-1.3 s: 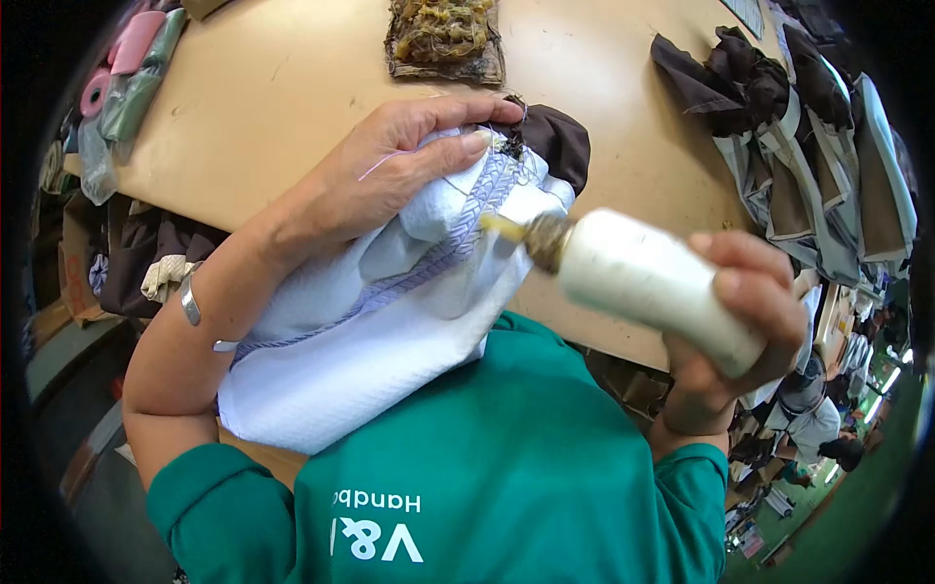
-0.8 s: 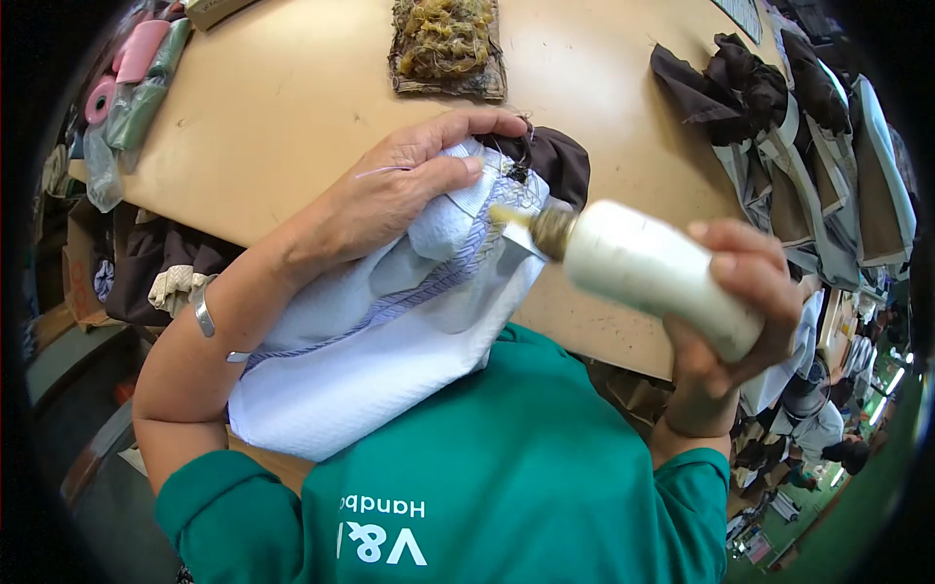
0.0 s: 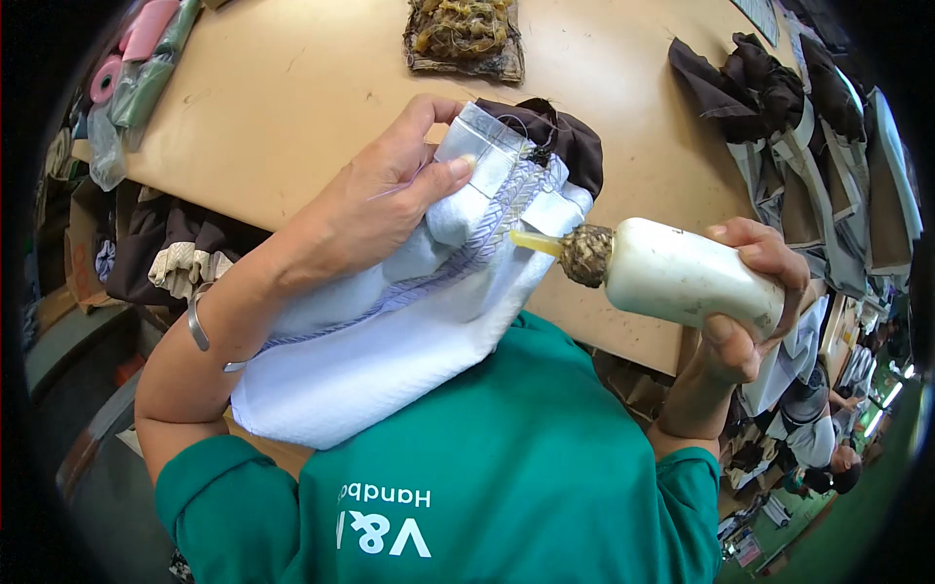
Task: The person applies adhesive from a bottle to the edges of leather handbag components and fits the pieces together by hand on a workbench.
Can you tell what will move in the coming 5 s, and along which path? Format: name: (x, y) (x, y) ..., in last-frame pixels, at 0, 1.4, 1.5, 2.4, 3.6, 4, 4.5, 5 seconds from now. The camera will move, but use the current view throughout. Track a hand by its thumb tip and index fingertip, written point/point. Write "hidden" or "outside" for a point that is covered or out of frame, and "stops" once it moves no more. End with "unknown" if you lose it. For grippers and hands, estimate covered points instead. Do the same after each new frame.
white glue bottle with yellow nozzle: (675, 273) (684, 232) (680, 249) (610, 291) (603, 312) (596, 322) (611, 305) (584, 320)
pale blue handbag shell with brown lining: (416, 285) (393, 282) (399, 283) (405, 277) stops
left hand: (470, 164)/(471, 135) (447, 189)/(469, 130) (451, 191)/(475, 133) (457, 188)/(483, 134) (457, 183)/(484, 134) (454, 186)/(481, 132) (459, 190)/(485, 134) (461, 187)/(490, 135)
right hand: (713, 334)/(751, 246) (731, 294)/(759, 226) (702, 307)/(764, 252) (620, 348)/(686, 324) (616, 383)/(670, 357) (608, 388)/(670, 363) (633, 368)/(698, 337) (616, 362)/(643, 367)

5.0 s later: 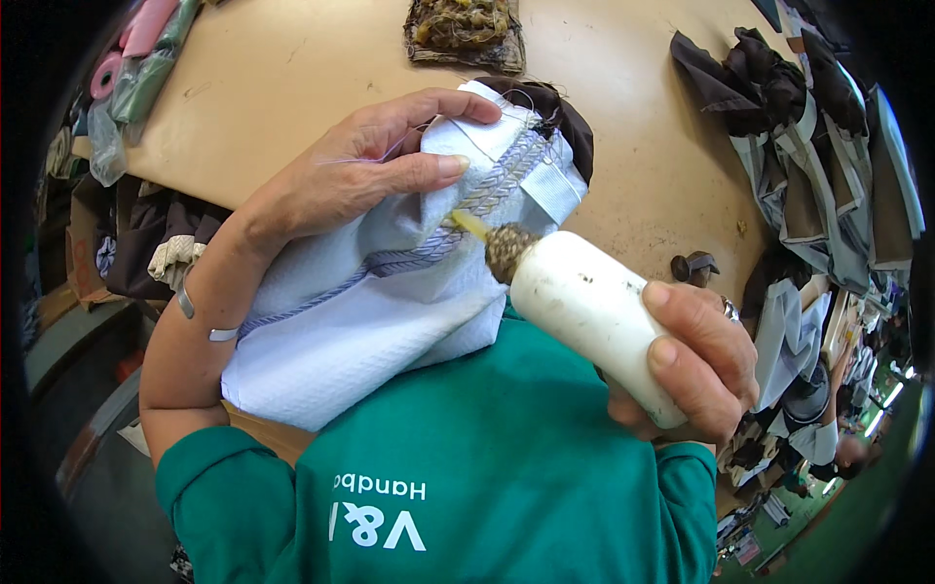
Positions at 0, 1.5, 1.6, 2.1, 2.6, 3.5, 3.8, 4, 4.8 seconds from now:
white glue bottle with yellow nozzle: (587, 310) (572, 322) (570, 324) (608, 271) (657, 174) (686, 181) (706, 187) stops
pale blue handbag shell with brown lining: (409, 266) (414, 261) (415, 260) (404, 253) (364, 83) (342, 92) (197, 70) (175, 3) (260, 122)
left hand: (461, 173)/(491, 122) (453, 173)/(478, 120) (453, 172)/(478, 119) (439, 146)/(453, 114) (278, 8)/outside (206, 162)/(223, 111) (87, 133)/(95, 99) (124, 209)/(88, 170) (223, 63)/(147, 51)
right hand: (620, 352)/(648, 356) (614, 370)/(672, 336) (612, 378)/(665, 340) (665, 313)/(703, 242) (655, 195)/(679, 186) (501, 79)/(451, 5) (312, 59)/(276, 7) unknown

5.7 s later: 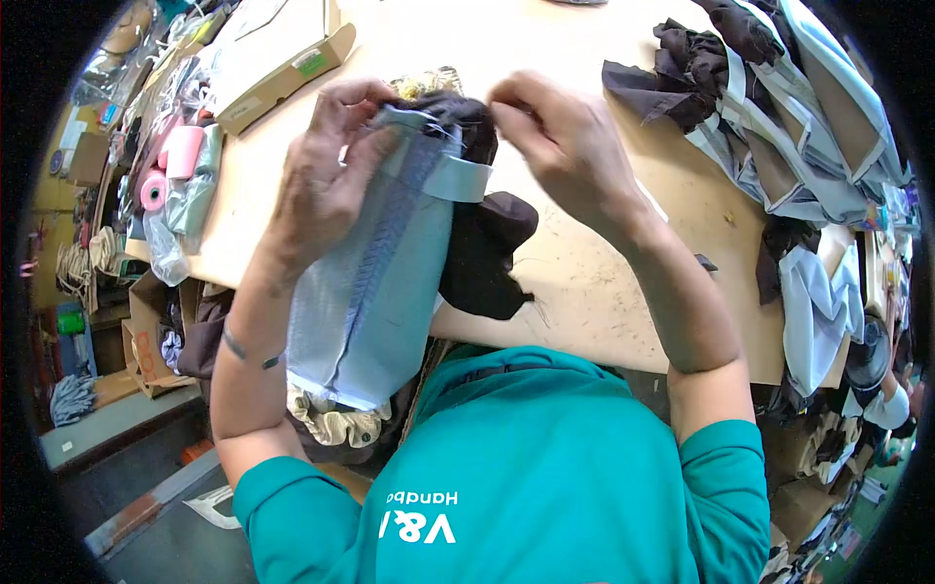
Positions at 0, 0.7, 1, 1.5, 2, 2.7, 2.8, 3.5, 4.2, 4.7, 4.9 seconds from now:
white glue bottle with yellow nozzle: (650, 200) (645, 192) (651, 182) (641, 187) (613, 174) (591, 172) (608, 181) (592, 172) (551, 249) (579, 210) (556, 230)
pale blue handbag shell with brown lining: (392, 251) (410, 245) (406, 253) (404, 255) (398, 265) stops
left hand: (377, 129)/(375, 96) (451, 153)/(471, 133) (456, 174)/(482, 148) (443, 143)/(473, 140) (453, 144)/(482, 140) (455, 142)/(483, 137) (454, 142)/(484, 136) (452, 137)/(483, 135) stops
right hand: (503, 112)/(500, 111) (656, 212)/(655, 182) (677, 208)/(673, 162) (652, 219)/(672, 130) (628, 194)/(619, 110) (609, 194)/(597, 122) (614, 197)/(603, 126) (616, 192)/(593, 123) (555, 258)/(568, 214) (562, 240)/(570, 198) (548, 253)/(553, 210)

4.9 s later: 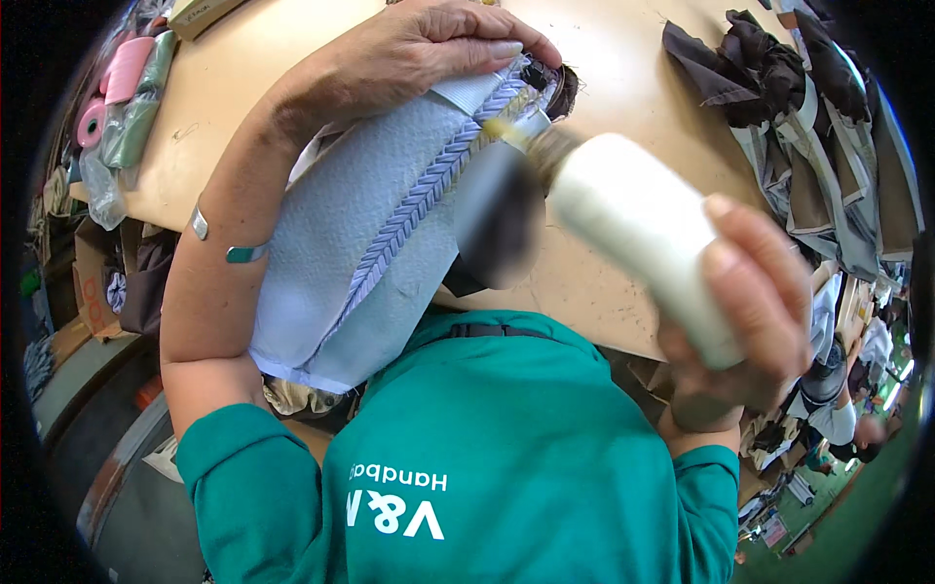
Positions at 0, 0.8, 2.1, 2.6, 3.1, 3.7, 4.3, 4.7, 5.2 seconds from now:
white glue bottle with yellow nozzle: (643, 229) (622, 232) (539, 289) (601, 262) (531, 279) (579, 278) (629, 235) (701, 203) (654, 191)
pale blue handbag shell with brown lining: (399, 226) (399, 226) hidden (394, 237) (393, 235) (397, 235) (400, 236) (401, 224) (400, 155)
right hand: (659, 283)/(713, 250) (651, 267)/(709, 246) (594, 317)/(587, 335) (616, 319)/(648, 305) (580, 306)/(570, 330) (626, 300)/(637, 315) (637, 283)/(680, 271) (747, 267)/(740, 200) (648, 221)/(678, 199)

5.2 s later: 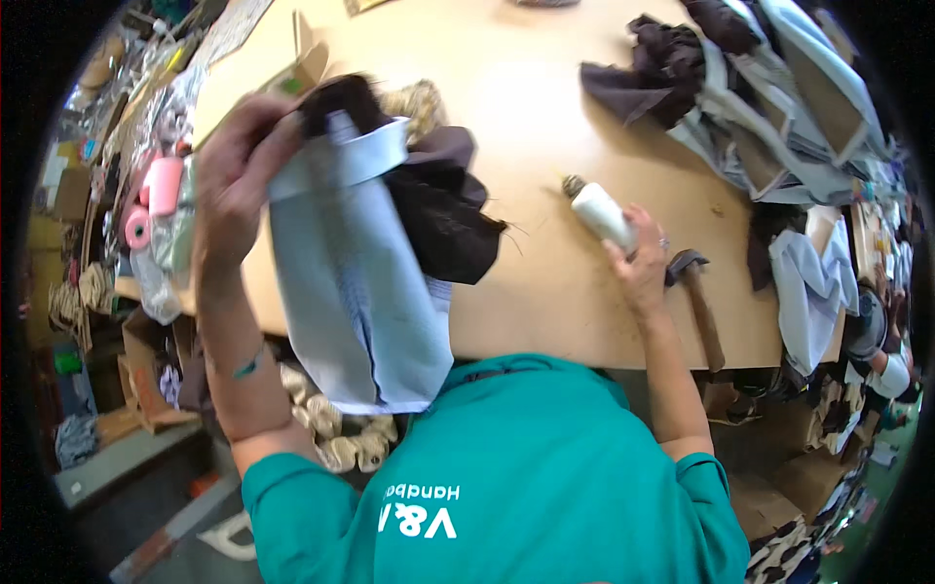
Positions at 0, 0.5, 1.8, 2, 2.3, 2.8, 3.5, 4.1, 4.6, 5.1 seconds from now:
pale blue handbag shell with brown lining: (368, 245) (388, 234) (683, 104) (792, 147) (864, 292) (883, 408) (859, 429) (823, 478) (823, 473) (852, 432)
pale blue handbag shell with brown lining: (808, 285) (808, 285) (808, 285) (808, 285) (804, 282) (799, 279) (855, 302) (814, 280) (832, 295) (833, 334)
pale blue handbag shell with brown lining: hidden (843, 265) (843, 265) (843, 265) (843, 265) (843, 265) (843, 265) (843, 265) (857, 301) (840, 276)
left hand: (292, 124)/(302, 116) (214, 143)/(219, 140) (417, 240)/(407, 209) (475, 245)/(479, 223) (613, 269)/(623, 256) (787, 290)/(779, 272) (860, 316)/(866, 315) (817, 268)/(804, 246) (838, 303)/(838, 296) (861, 335)/(863, 316)
right hand: (611, 243)/(628, 213) (442, 330)/(465, 267) (725, 121)/(751, 93) (832, 171)/(839, 163) unknown

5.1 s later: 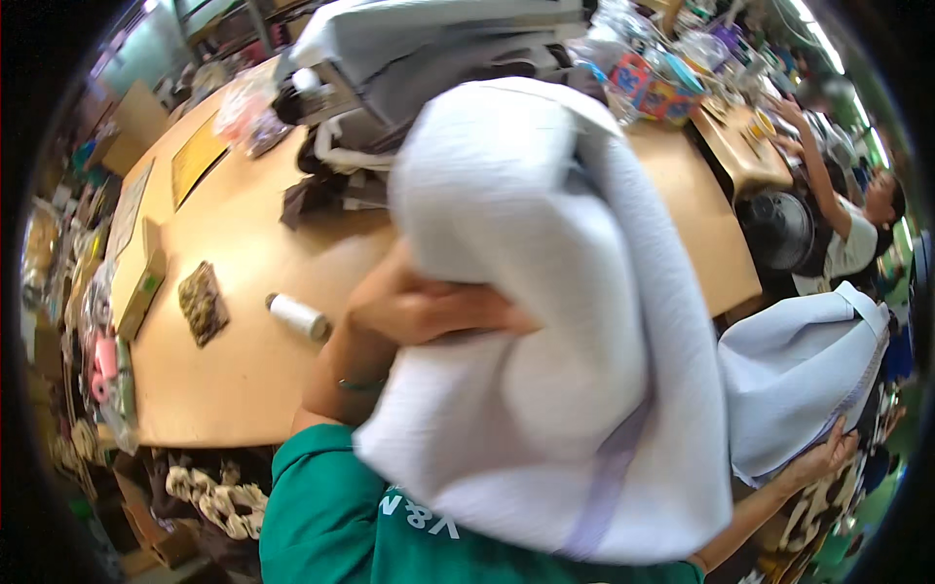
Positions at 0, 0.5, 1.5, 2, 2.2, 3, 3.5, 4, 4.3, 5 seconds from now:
pale blue handbag shell with brown lining: (801, 377) (739, 277) (655, 250) (670, 227) (691, 219) (761, 157) (735, 236) (673, 203) (663, 197) (652, 186)
pale blue handbag shell with brown lining: (548, 321) (241, 370) (213, 300) (192, 299) stops
pale blue handbag shell with brown lining: (616, 220) (341, 253) (249, 212) (229, 218) stops
left hand: (524, 309)/(538, 271) (218, 390)/(216, 351) (173, 328)/(175, 318) (204, 277)/(204, 252) (435, 313)/(471, 285) (693, 140)/(675, 76) (562, 283)/(570, 255) (506, 325)/(518, 304) (499, 331)/(510, 311) (494, 351)/(501, 334)
right hand: (844, 426)/(850, 419) (821, 307)/(825, 299) (767, 262)/(764, 258) (801, 240)/(802, 226) (816, 274)/(816, 253) (859, 268)/(858, 264) (809, 231)/(805, 231) (657, 177)/(652, 173) (637, 175)/(634, 168) (617, 167)/(625, 157)

